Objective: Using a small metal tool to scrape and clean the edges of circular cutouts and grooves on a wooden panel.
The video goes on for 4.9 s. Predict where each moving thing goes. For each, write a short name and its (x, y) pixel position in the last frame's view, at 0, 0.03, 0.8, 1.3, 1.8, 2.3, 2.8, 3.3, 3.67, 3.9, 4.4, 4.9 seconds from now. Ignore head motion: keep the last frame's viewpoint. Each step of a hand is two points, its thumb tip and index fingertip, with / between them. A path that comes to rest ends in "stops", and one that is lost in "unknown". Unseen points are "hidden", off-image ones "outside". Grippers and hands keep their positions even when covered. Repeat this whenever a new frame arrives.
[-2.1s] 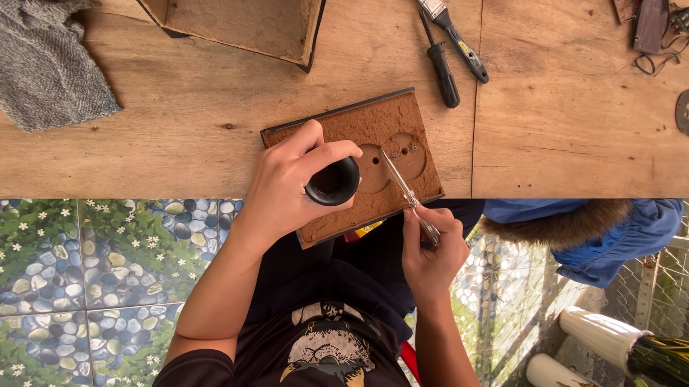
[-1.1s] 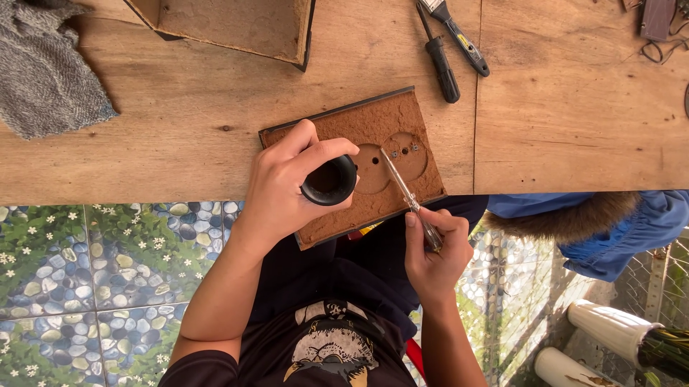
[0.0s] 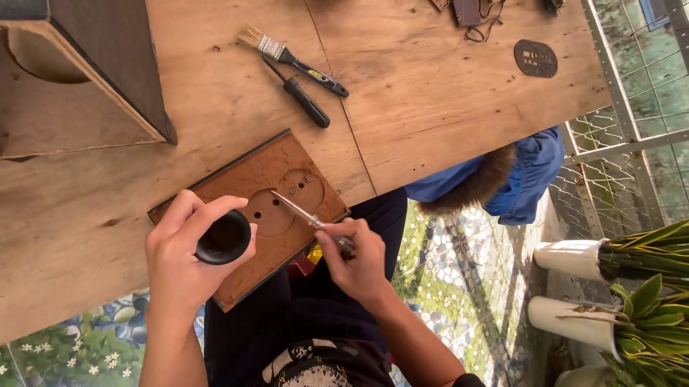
clear-handled screwdriver: (315, 223) (319, 220) (310, 238) (311, 244) (305, 251) (331, 212) (369, 194) (316, 236) (320, 228) (365, 189) (374, 187) (351, 210)
right hand: (318, 235)/(325, 230) (323, 233)/(330, 229) (305, 251)/(313, 248) (311, 256)/(319, 255) (310, 264)/(319, 261) (337, 218)/(340, 217) (368, 203)/(371, 205) (322, 249)/(328, 247) (332, 235)/(336, 229) (368, 196)/(374, 196) (380, 193)/(389, 195) (360, 215)/(365, 212)

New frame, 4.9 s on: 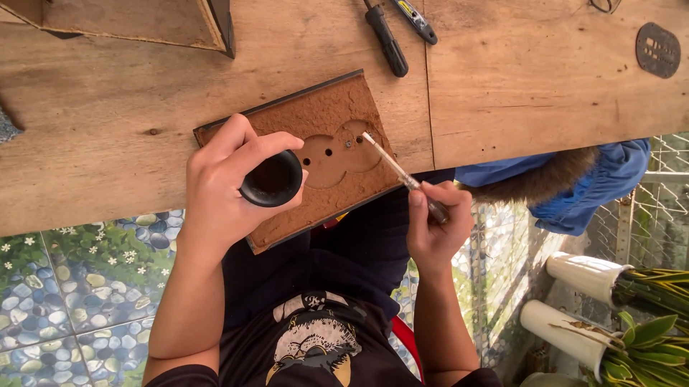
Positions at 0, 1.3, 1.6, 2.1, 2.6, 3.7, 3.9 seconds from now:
clear-handled screwdriver: (409, 182) (445, 161) (410, 136) (457, 99) (358, 88) (343, 79) (333, 83)
brown wooden speaker panel with black port tube: (303, 160) (299, 164) (299, 164) (300, 161) (302, 153) (298, 145) (297, 145)
left hand: (309, 176)/(301, 143) (302, 174)/(296, 147) (301, 171)/(298, 147) (303, 169)/(299, 146) (309, 164)/(304, 144) (295, 148)/(304, 141) (292, 145)/(303, 141)
right hand: (418, 191)/(423, 188) (465, 161)/(459, 155) (424, 133)/(418, 130) (498, 58)/(463, 80) (358, 53)/(347, 66) (342, 53)/(335, 77) (331, 60)/(328, 78)

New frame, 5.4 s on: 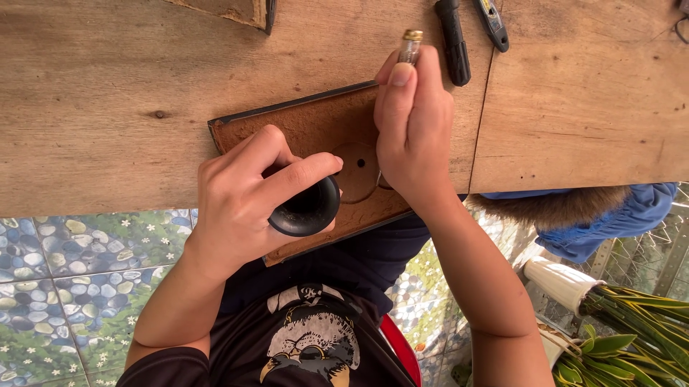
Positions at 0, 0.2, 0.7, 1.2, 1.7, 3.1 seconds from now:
clear-handled screwdriver: (399, 97) (391, 100) (397, 109) (404, 108) (398, 112) (400, 115)
brown wooden speaker panel with black port tube: (328, 171) (327, 172) (334, 178) (336, 180) stops
right hand: (406, 67)/(384, 88) (396, 73)/(378, 87) (394, 84)/(385, 92) (412, 70)/(394, 80) (395, 81)/(391, 85) (398, 83)/(391, 86)

